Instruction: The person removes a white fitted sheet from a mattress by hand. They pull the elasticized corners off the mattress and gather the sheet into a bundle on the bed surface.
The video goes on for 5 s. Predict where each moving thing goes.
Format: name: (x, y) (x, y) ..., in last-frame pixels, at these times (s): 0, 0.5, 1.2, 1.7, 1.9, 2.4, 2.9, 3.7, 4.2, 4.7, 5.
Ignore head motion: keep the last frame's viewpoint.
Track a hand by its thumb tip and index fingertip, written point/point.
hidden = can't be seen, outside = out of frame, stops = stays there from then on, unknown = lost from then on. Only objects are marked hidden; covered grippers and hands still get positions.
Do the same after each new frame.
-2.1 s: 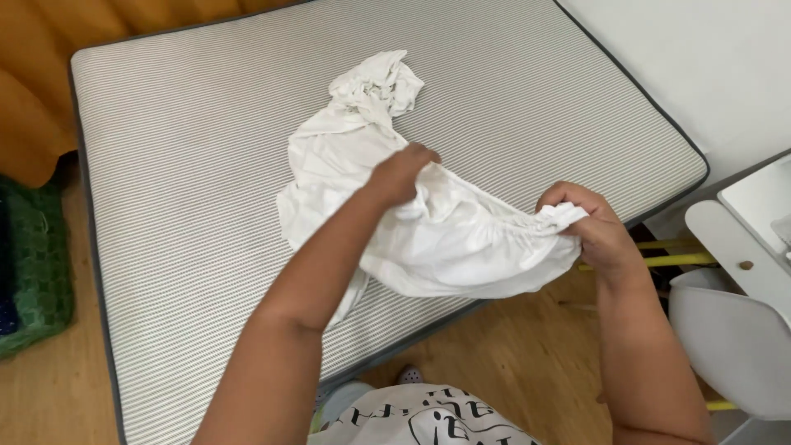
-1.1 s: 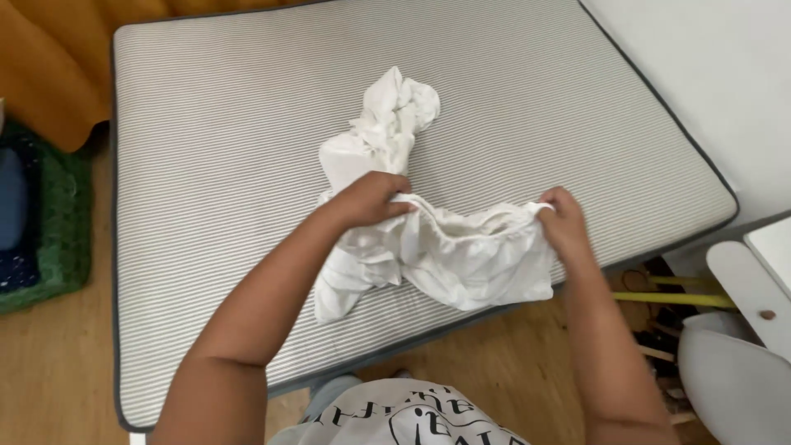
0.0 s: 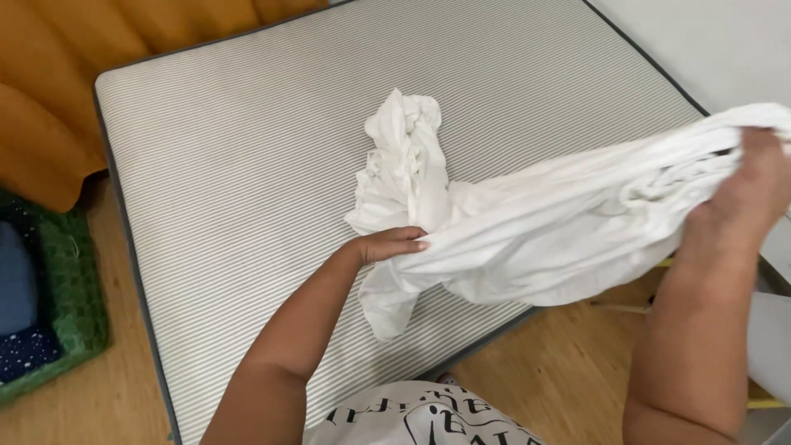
white fitted sheet: (507, 229) (519, 223) (403, 190) (369, 242) (350, 233) (418, 218) (423, 196) (359, 255) (425, 223) (453, 246) (435, 232)
left hand: (427, 247)/(432, 240) (298, 183)/(296, 165) (320, 268)/(326, 247) (389, 210)/(393, 194) (427, 210)/(434, 191) (370, 249)/(365, 233) (284, 118)/(287, 106) (399, 242)/(410, 219) (372, 299)/(368, 276) (276, 215)/(276, 215) (258, 218)/(300, 207)
right hand: (750, 121)/(746, 113) outside (610, 117)/(611, 111) (452, 219)/(447, 176) (428, 209)/(424, 198) (533, 151)/(535, 144) (554, 151)/(552, 146) (407, 256)/(406, 216) (519, 145)/(519, 141) (602, 148)/(607, 140) (561, 155)/(564, 150)

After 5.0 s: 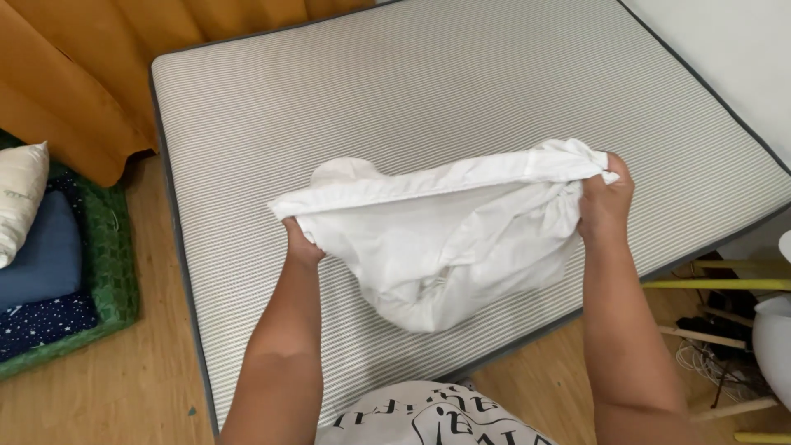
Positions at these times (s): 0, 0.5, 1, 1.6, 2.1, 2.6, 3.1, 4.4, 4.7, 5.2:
white fitted sheet: (451, 229) (451, 223) (495, 212) (497, 244) (473, 229) (464, 259) (457, 243) (448, 210) (454, 239) (451, 245)
left hand: (282, 205)/(320, 198) (424, 237)/(439, 230) (352, 239)/(351, 218) (405, 284)/(400, 266) (322, 211)/(327, 215) (396, 255)/(411, 263) (361, 197)/(381, 196) (366, 166)/(341, 155) (364, 240)/(339, 188) (449, 256)/(457, 233)
right hand: (581, 160)/(585, 156) (516, 152)/(513, 139) (633, 118)/(639, 114) (611, 138)/(620, 124) (593, 140)/(603, 132) (532, 206)/(533, 198) (535, 191)/(532, 182) (585, 165)/(585, 156) (562, 179)/(559, 170) (517, 196)/(512, 185)

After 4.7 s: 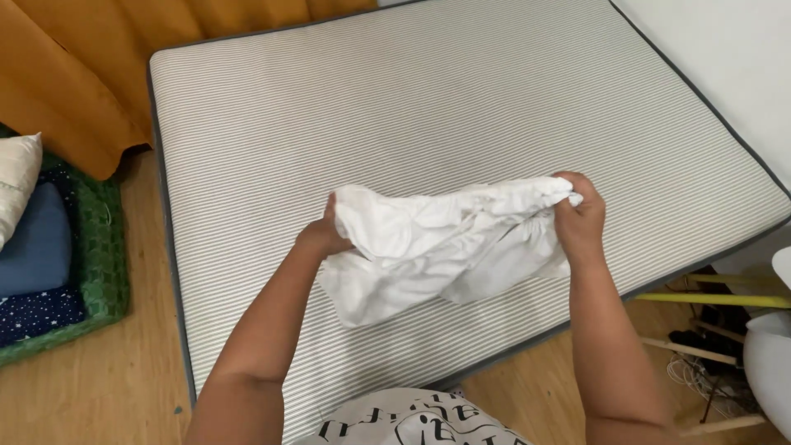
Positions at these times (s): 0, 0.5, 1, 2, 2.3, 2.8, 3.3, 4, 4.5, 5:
white fitted sheet: (445, 245) (442, 251) (472, 221) (483, 245) (470, 222) (425, 237) (442, 247) (430, 238) (428, 253) (441, 250)
left hand: (356, 242)/(333, 189) (441, 261)/(450, 239) (367, 167)/(321, 132) (355, 251)/(351, 226) (301, 145)/(311, 122) (299, 181)/(300, 171) (392, 231)/(399, 200) (282, 168)/(281, 150) (363, 242)/(358, 195) (435, 266)/(440, 246)
right hand: (554, 189)/(553, 180) (508, 205)/(504, 194) (634, 190)/(638, 184) (639, 178)/(639, 169) (659, 154)/(663, 144) (526, 246)/(518, 225) (494, 240)/(493, 229) (578, 234)/(587, 234) (541, 205)/(558, 212) (534, 197)/(551, 204)

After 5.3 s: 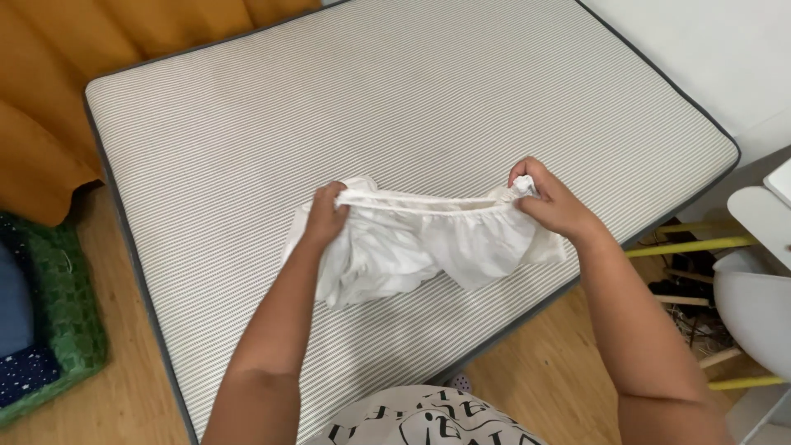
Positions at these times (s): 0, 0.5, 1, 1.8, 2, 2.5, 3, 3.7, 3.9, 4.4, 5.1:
white fitted sheet: (414, 241) (402, 240) (399, 247) (389, 244) (385, 250) (389, 244) (389, 239) (379, 233) (383, 230) (400, 235) (382, 240)
left hand: (346, 206)/(346, 191) (334, 222)/(329, 199) (421, 229)/(417, 200) (394, 213)/(395, 202) (409, 228)/(406, 217) (381, 220)/(376, 203) (350, 196)/(346, 183) (300, 174)/(291, 164) (281, 174)/(271, 166) (294, 181)/(285, 174) (312, 187)/(304, 178)
right hand: (512, 203)/(513, 186) (488, 190)/(489, 175) (449, 205)/(450, 186) (432, 244)/(428, 234) (416, 233)/(421, 222) (483, 198)/(489, 195) (500, 236)/(519, 197) (504, 236)/(516, 217) (547, 214)/(542, 211) (582, 217)/(587, 183) (489, 217)/(475, 219)

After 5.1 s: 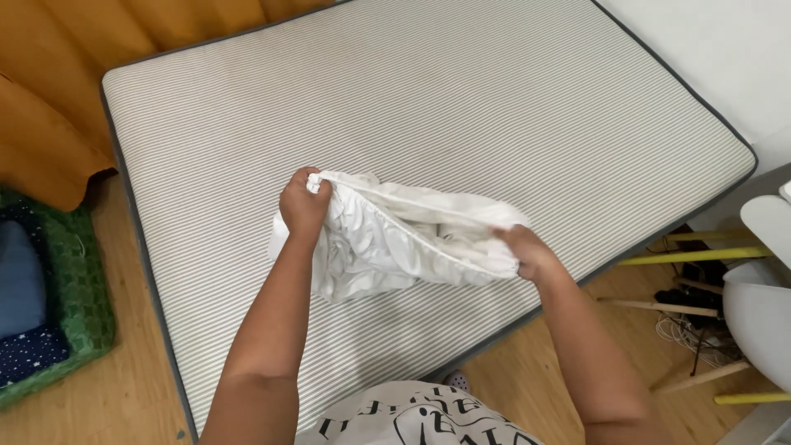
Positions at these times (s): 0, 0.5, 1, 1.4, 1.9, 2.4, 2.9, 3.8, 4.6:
white fitted sheet: (393, 237) (452, 220) (426, 238) (438, 242) (432, 231) (428, 249) (478, 222) (443, 254) outside
left hand: (325, 182)/(317, 174) (311, 188)/(300, 181) (348, 184)/(338, 177) (419, 190)/(411, 177) (398, 170)/(388, 157) (421, 191)/(416, 177) (374, 243)/(369, 205) (382, 209)/(375, 211) outside
right hand: (501, 217)/(487, 219) (720, 171)/(737, 151) (566, 208)/(563, 214) (560, 202)/(546, 192) (544, 232)/(543, 209) (451, 225)/(444, 216) (629, 121)/(628, 113) (520, 197)/(515, 197) outside

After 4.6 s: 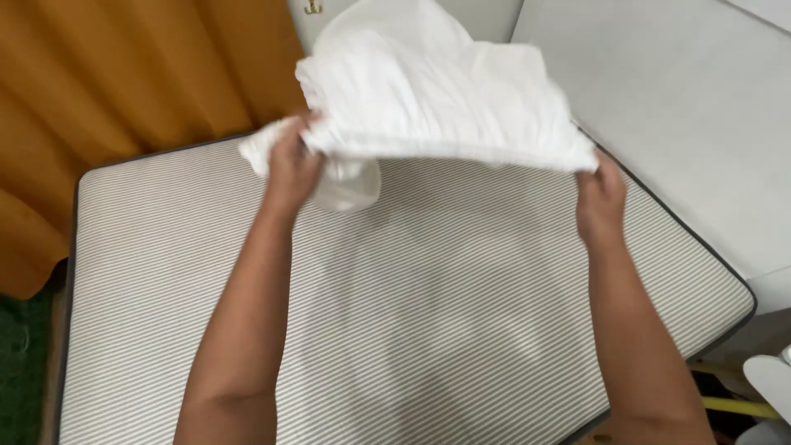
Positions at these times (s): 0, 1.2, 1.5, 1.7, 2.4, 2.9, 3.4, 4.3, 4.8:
white fitted sheet: (426, 99) (409, 287) (411, 289) (420, 287) (394, 327) (399, 348) (369, 346) (345, 345) (387, 360)
left hand: (317, 147)/(316, 115) (379, 387)/(389, 382) (354, 388)/(351, 354) (293, 403)/(291, 360) (189, 339)/(179, 324) (246, 375)/(235, 361) (137, 368)/(141, 374) (105, 325)/(145, 298) outside/(205, 433)
right hand: (581, 163)/(580, 152) (400, 408)/(400, 361) (393, 369)/(398, 358) (469, 340)/(480, 329) (521, 402)/(531, 387) (283, 427)/(312, 382) outside outside/(363, 439) outside

